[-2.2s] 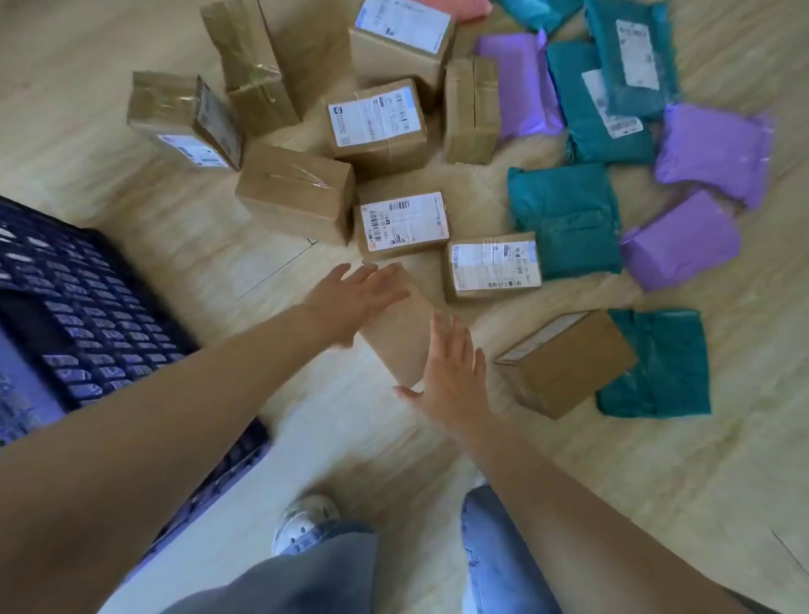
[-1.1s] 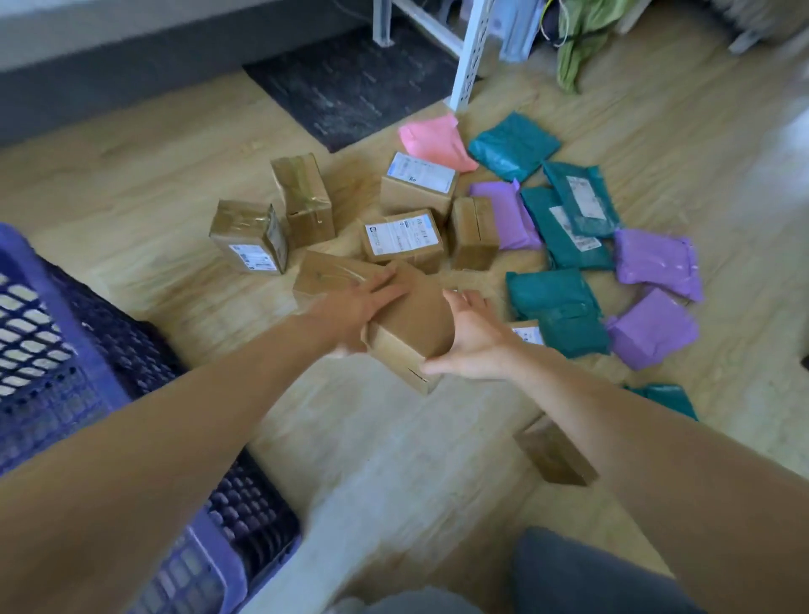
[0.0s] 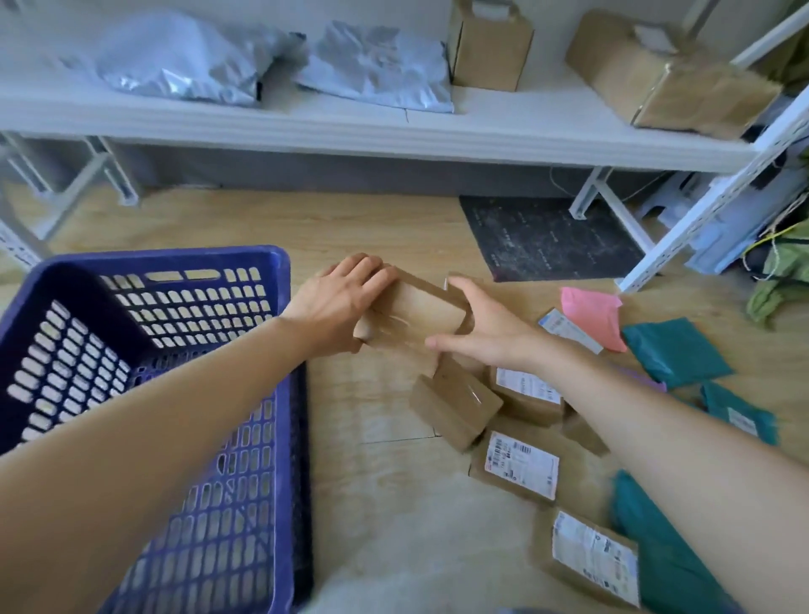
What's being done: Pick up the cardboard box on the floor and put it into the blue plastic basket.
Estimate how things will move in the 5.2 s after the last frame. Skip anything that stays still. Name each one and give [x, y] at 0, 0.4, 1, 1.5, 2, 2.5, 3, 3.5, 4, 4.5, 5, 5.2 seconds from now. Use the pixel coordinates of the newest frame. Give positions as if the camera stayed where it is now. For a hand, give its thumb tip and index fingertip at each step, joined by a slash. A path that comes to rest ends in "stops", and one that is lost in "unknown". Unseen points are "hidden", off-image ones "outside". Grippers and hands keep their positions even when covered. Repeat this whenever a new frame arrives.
plain brown cardboard box: [411, 319] [296, 295] [146, 316] [189, 358] [227, 349] stops
brown cardboard box with clear tape: [455, 401] [455, 401] [455, 401] [455, 401] [455, 401] [455, 401] [455, 401] [455, 401] [455, 401] [453, 406] [445, 374] [431, 344]
left hand: [360, 344]/[394, 268] [263, 326]/[281, 227] [121, 352]/[125, 247] [176, 382]/[181, 313] [224, 369]/[222, 315] [214, 354]/[218, 311] [234, 321]/[234, 265] [402, 386]/[423, 320] [432, 406]/[466, 358] [432, 403]/[463, 368] [423, 387]/[458, 334] [403, 362]/[441, 305]
right hand: [421, 339]/[444, 275] [314, 347]/[319, 231] [195, 357]/[162, 270] [224, 383]/[189, 326] [259, 370]/[232, 317] [252, 365]/[225, 317] [280, 315]/[260, 268] [449, 372]/[446, 321] [470, 421]/[475, 372] [462, 426]/[466, 380] [453, 399]/[464, 343] [436, 374]/[448, 313]

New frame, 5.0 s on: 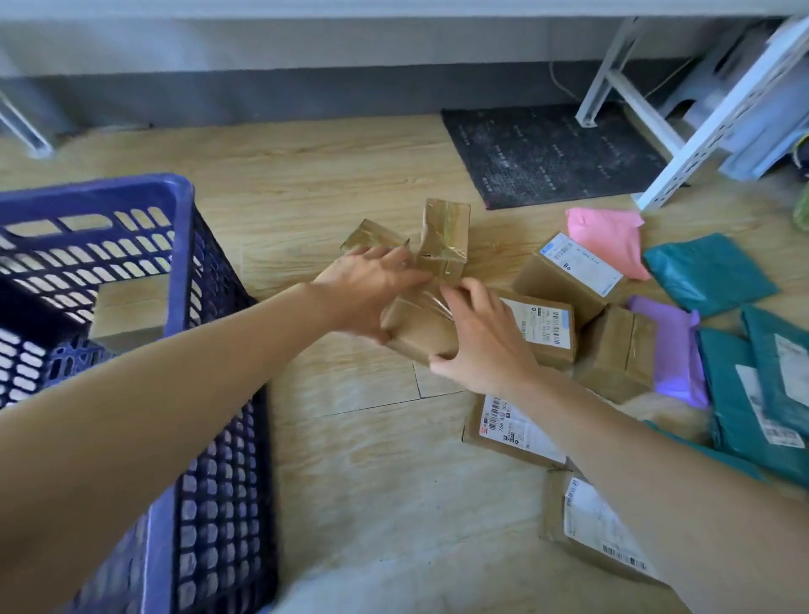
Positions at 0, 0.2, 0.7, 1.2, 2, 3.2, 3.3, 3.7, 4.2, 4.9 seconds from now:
brown cardboard box with clear tape: [420, 324] [389, 287] [129, 183] outside [108, 401] [116, 384] stops
left hand: [388, 344]/[430, 271] [349, 314]/[396, 229] [76, 231]/[110, 63] outside [99, 430]/[113, 350] [65, 343]/[64, 252] [78, 324]/[75, 227] [298, 315]/[303, 215] [471, 410]/[482, 328] [496, 439]/[507, 382]
right hand: [428, 356]/[439, 282] [394, 325]/[406, 240] [156, 246]/[123, 88] outside [142, 429]/[117, 353] [102, 310]/[63, 248] [126, 289]/[94, 214] [374, 296]/[354, 193] [532, 396]/[536, 318] [537, 457]/[536, 390]

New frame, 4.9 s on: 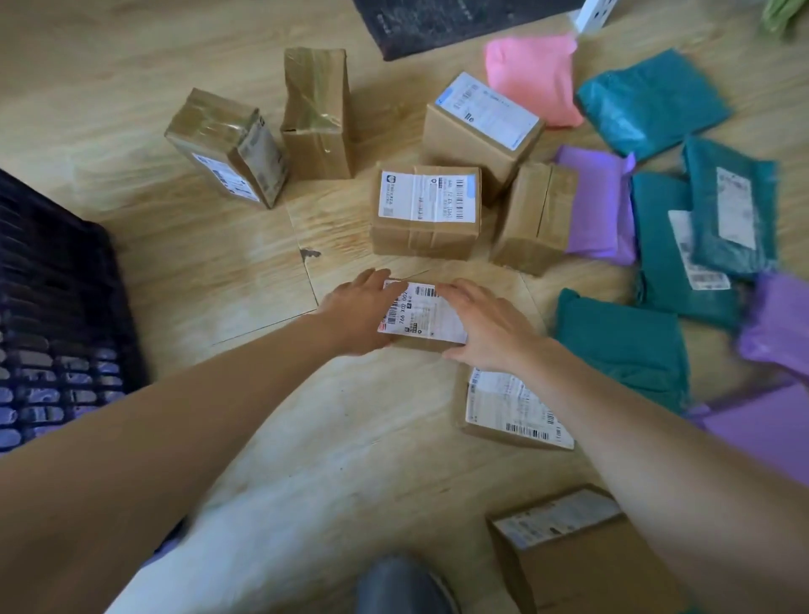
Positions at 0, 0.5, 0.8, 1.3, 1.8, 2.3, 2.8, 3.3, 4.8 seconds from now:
small cardboard box with white label: [423, 314] [416, 309] [409, 302] [336, 274] [119, 159] outside outside outside [51, 381]
left hand: [396, 338]/[406, 273] [388, 322]/[401, 271] [361, 325]/[388, 263] [253, 278]/[280, 244] [11, 211]/outside outside outside outside outside
right hand: [442, 349]/[438, 277] [440, 350]/[430, 274] [417, 342]/[419, 271] [325, 313]/[331, 242] [93, 236]/[15, 124] outside outside outside outside

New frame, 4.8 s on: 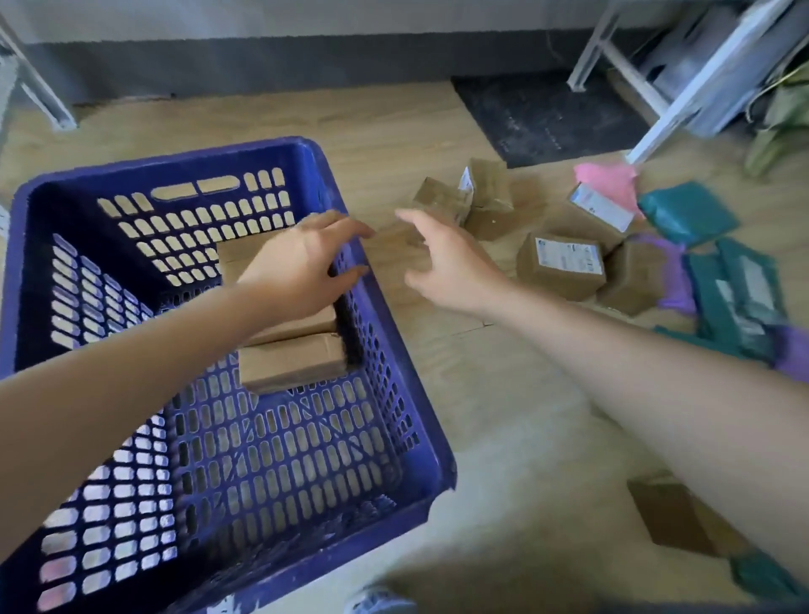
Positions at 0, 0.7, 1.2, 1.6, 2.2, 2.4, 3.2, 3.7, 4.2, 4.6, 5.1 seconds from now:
wrinkled taped cardboard box with white label: [640, 396] [640, 396] [644, 399] [638, 401] [595, 321] [561, 280] [297, 261] [228, 319] [265, 401] [283, 415] [306, 405]
left hand: [362, 265]/[369, 227] [644, 387]/[657, 330] [635, 409]/[651, 361] [633, 411]/[649, 372] [573, 337]/[602, 283] [529, 308]/[568, 237] [218, 315]/[249, 235] [202, 369]/[183, 268] [245, 434]/[255, 349] [272, 438]/[278, 370] [299, 431]/[298, 366]
right hand: [405, 269]/[396, 207] [688, 391]/[690, 322] [682, 432]/[677, 369] [679, 429]/[667, 373] [631, 360]/[625, 289] [598, 326]/[590, 245] [329, 298]/[316, 214] [279, 354]/[218, 278] [301, 425]/[250, 367] [332, 414]/[274, 377] [356, 411]/[310, 364]

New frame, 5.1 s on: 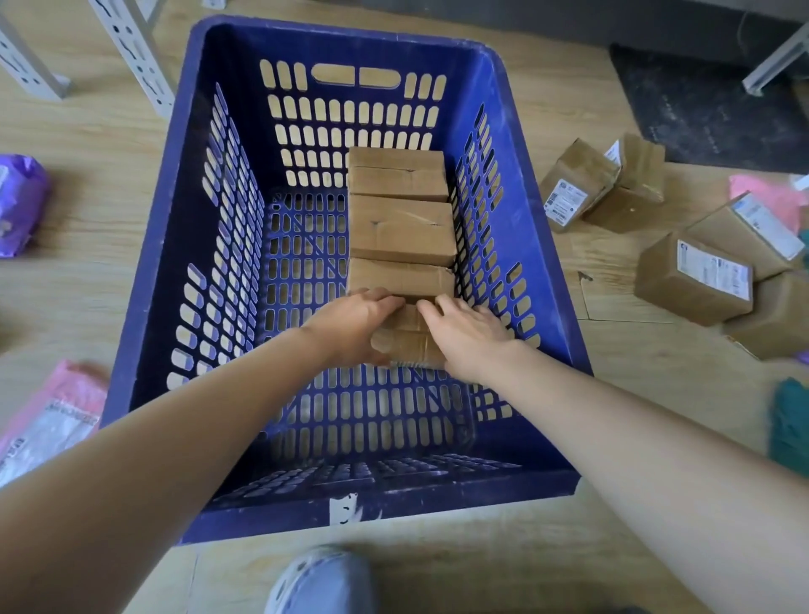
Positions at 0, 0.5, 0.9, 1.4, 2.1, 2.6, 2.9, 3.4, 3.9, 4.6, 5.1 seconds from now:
dark brown cardboard box with side label: [786, 593] [786, 593] [786, 593] [786, 593] [777, 588] [781, 513] [794, 414] [748, 161] [431, 87] [323, 134] [323, 144]
left hand: [392, 360]/[404, 295] [428, 289]/[447, 202] [668, 293]/[700, 207] outside outside outside outside [745, 214]/outside [392, 129]/outside [287, 161]/[283, 27] [289, 160]/[302, 52]
right hand: [455, 359]/[418, 296] [477, 295]/[456, 217] [697, 318]/[709, 218] outside outside outside outside outside [489, 154]/outside [357, 168]/[315, 40] [346, 170]/[323, 69]

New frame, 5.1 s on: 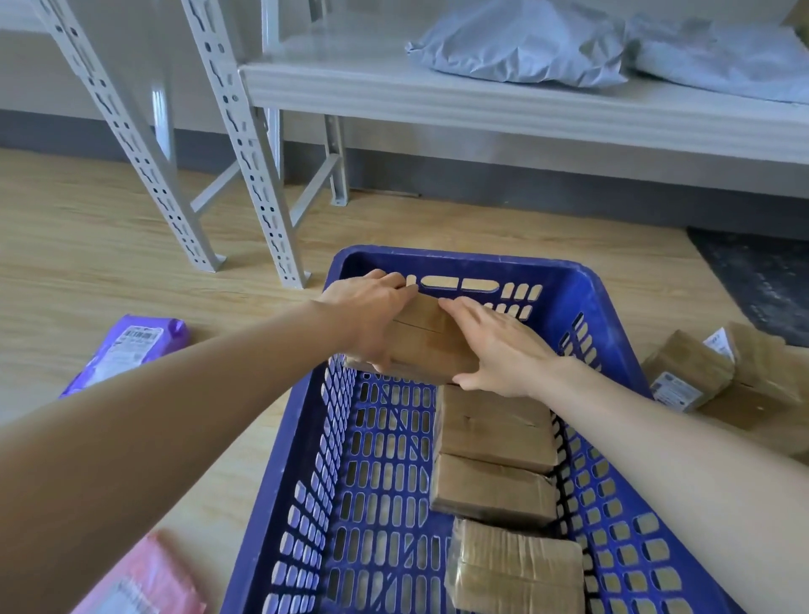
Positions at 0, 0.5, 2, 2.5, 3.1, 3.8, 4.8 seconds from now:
dark brown cardboard box with side label: [423, 338] [414, 346] hidden hidden hidden hidden [564, 420]
left hand: [398, 366]/[420, 278] [381, 360]/[406, 298] [760, 388]/[784, 315] outside outside outside outside
right hand: [449, 374]/[437, 291] [433, 375]/[416, 304] outside outside outside outside outside

